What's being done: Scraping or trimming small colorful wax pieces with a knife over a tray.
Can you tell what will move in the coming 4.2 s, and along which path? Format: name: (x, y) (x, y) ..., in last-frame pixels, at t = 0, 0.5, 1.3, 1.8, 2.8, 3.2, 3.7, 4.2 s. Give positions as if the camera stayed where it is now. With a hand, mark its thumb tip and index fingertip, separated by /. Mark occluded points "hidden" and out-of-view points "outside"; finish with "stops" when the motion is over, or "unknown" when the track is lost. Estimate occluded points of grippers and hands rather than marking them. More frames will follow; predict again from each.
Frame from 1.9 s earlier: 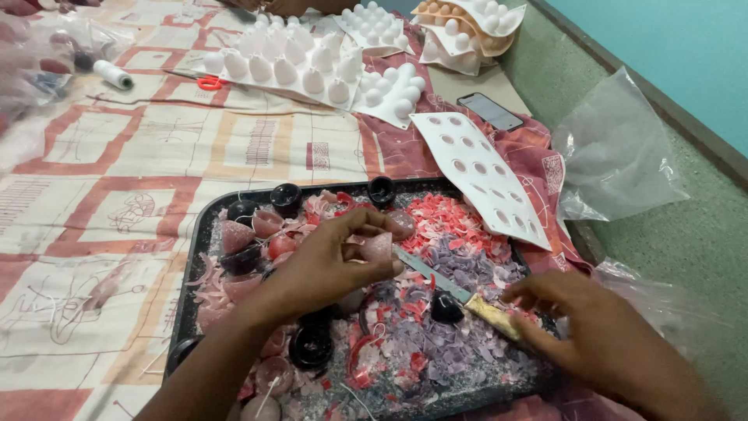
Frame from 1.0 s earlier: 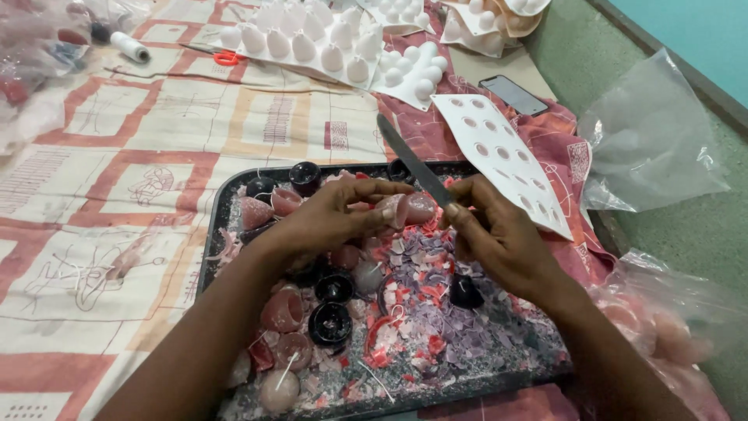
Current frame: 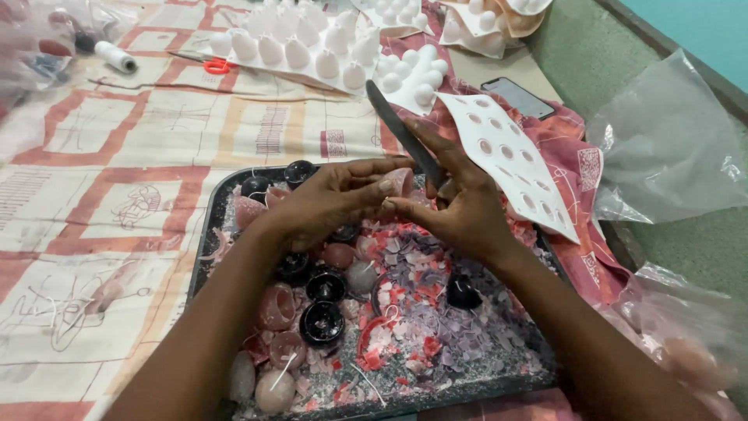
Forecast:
knife with yellowish handle: (437, 175) (430, 184) (415, 194) (428, 177) (435, 170) (438, 184) stops
pale pink cone-shaped wax piece: (397, 184) (401, 191) (391, 195) (375, 178) (388, 185) (401, 191) (403, 197) (411, 197)
left hand: (390, 188)/(409, 164) (391, 190)/(408, 169) (393, 190)/(416, 185) (371, 175)/(387, 153) (391, 197)/(394, 160) (391, 192)/(407, 169) (401, 191)/(419, 194) (397, 192)/(413, 176)
right hand: (392, 207)/(416, 119) (386, 214)/(404, 134) (394, 204)/(389, 156) (439, 180)/(421, 160) (436, 175)/(422, 165) (400, 220)/(404, 141) (400, 212)/(398, 154) (398, 218)/(411, 145)

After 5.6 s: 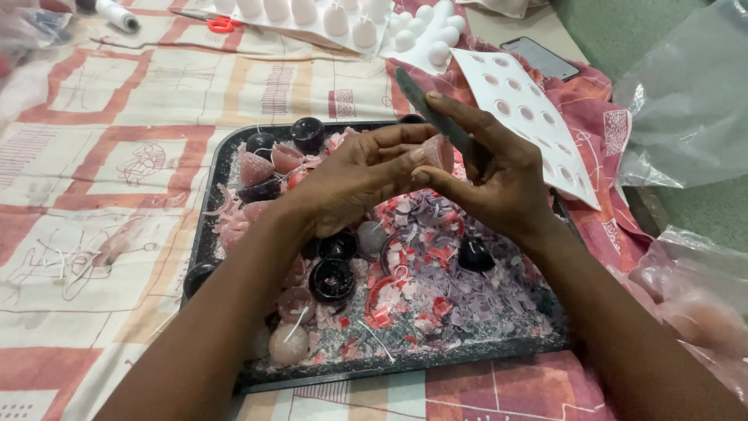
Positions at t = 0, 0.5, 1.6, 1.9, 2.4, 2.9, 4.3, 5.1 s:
knife with yellowish handle: (463, 143) (458, 149) (462, 148) (462, 149) (454, 157) (450, 158) (469, 140) (451, 152)
pale pink cone-shaped wax piece: (435, 154) (434, 161) (434, 156) (437, 160) (434, 167) (433, 170) (434, 151) (433, 164)
left hand: (418, 155)/(433, 134) (424, 160)/(442, 144) (420, 154)/(440, 131) (423, 158)/(442, 142) (426, 156)/(444, 167) (424, 158)/(436, 179) (422, 150)/(441, 124) (422, 158)/(436, 166)
right hand: (421, 179)/(439, 101) (425, 179)/(430, 109) (422, 183)/(436, 104) (423, 182)/(434, 105) (420, 182)/(421, 119) (418, 186)/(417, 131) (423, 174)/(443, 93) (420, 179)/(422, 123)

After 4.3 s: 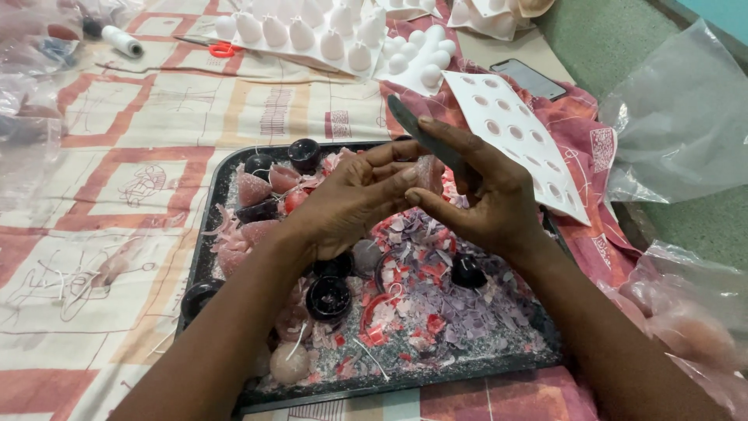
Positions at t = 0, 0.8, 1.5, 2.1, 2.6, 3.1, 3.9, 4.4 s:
knife with yellowish handle: (458, 165) (441, 176) (461, 166) (452, 169) (464, 164) (456, 169) (464, 163) (450, 170)
left hand: (414, 174)/(432, 149) (415, 182)/(428, 188) (416, 176)/(427, 149) (411, 183)/(436, 166) (413, 178)/(432, 146) (415, 175)/(435, 156) (416, 177)/(437, 150) (417, 177)/(440, 165)
right hand: (416, 197)/(432, 121) (413, 201)/(412, 150) (418, 197)/(439, 123) (416, 202)/(426, 134) (414, 196)/(433, 128) (417, 196)/(431, 128) (419, 196)/(440, 122) (417, 197)/(426, 134)

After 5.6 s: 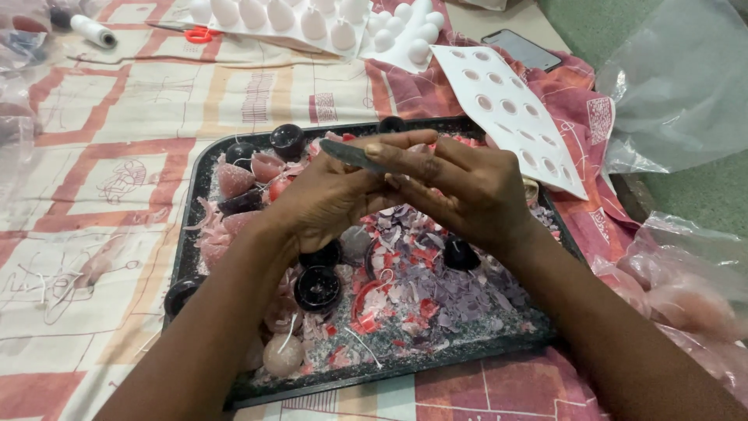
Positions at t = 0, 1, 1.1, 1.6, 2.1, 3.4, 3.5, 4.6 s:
knife with yellowish handle: (415, 173) (441, 146) (441, 146) (438, 148) (428, 129) (430, 128) (422, 133) (434, 330)
pale pink cone-shaped wax piece: hidden (415, 161) (416, 160) (408, 162) (364, 137) (369, 138) (362, 135) (337, 100)
left hand: (391, 158)/(422, 140) (397, 161)/(415, 136) (397, 162)/(415, 137) (399, 160)/(415, 140) (357, 132)/(362, 111) (361, 129)/(378, 113) (360, 127)/(372, 110) (326, 92)/(339, 70)
right hand: (391, 189)/(384, 149) (396, 187)/(414, 108) (395, 185)/(414, 107) (391, 184)/(403, 110) (376, 165)/(374, 105) (408, 131)/(394, 82) (403, 134)/(382, 89) outside/(424, 375)

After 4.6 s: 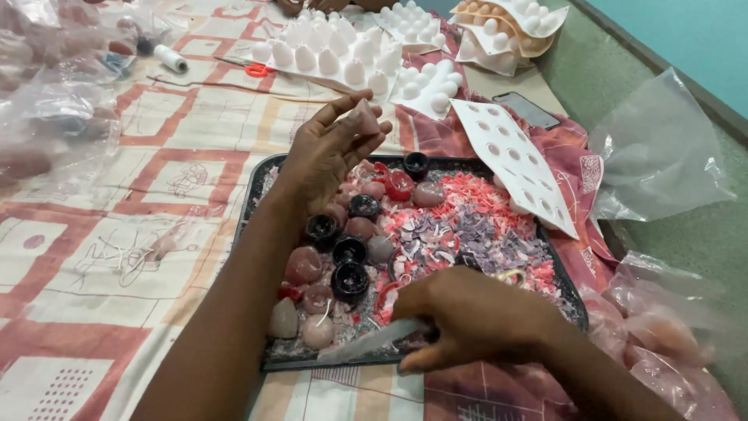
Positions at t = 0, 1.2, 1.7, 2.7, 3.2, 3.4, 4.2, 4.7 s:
knife with yellowish handle: (423, 319) (449, 257) (457, 266) stops
pale pink cone-shaped wax piece: (363, 118) (414, 207) (409, 218) (399, 241) stops
clear plastic bag of pink wax pieces: (652, 330) (652, 330) (643, 290) (663, 289) (640, 278) (644, 278) (674, 284) (683, 276)
left hand: (357, 111)/(368, 96) (432, 212)/(439, 194) (566, 289)/(601, 244) (687, 362)/(707, 300) (690, 334)/(711, 313) (701, 339)/(735, 328) (716, 339)/(731, 343) (736, 360)/(742, 356)
right hand: (413, 375)/(412, 337) (482, 275)/(481, 241) (688, 366)/(653, 295) (724, 363)/(742, 360) (721, 349)/(726, 337) (717, 384)/(734, 381) outside/(746, 417) (726, 415)/(730, 401)

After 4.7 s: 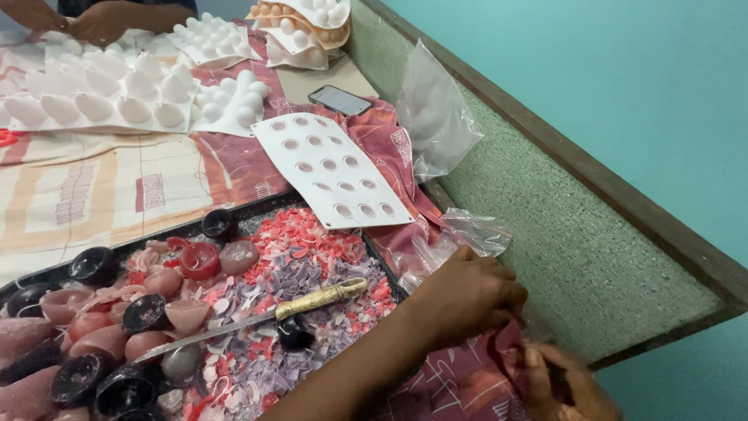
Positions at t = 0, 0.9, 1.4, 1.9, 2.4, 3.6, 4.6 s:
knife with yellowish handle: (267, 316) (267, 316) (267, 316) (267, 316) (267, 316) (267, 253) (280, 255)
pale pink cone-shaped wax piece: (187, 316) (187, 316) (187, 316) (187, 316) hidden (183, 311) (269, 268)
clear plastic bag of pink wax pieces: (458, 255) (397, 281) stops
left hand: (505, 320)/(508, 314) (268, 252)/(280, 220) outside outside outside (151, 334)/(157, 304) (219, 282)/(241, 262)
right hand: (517, 361)/(516, 349) (200, 418)/outside (64, 244)/(44, 234) outside (32, 329)/outside (245, 271)/(239, 255) (228, 300)/(213, 232)

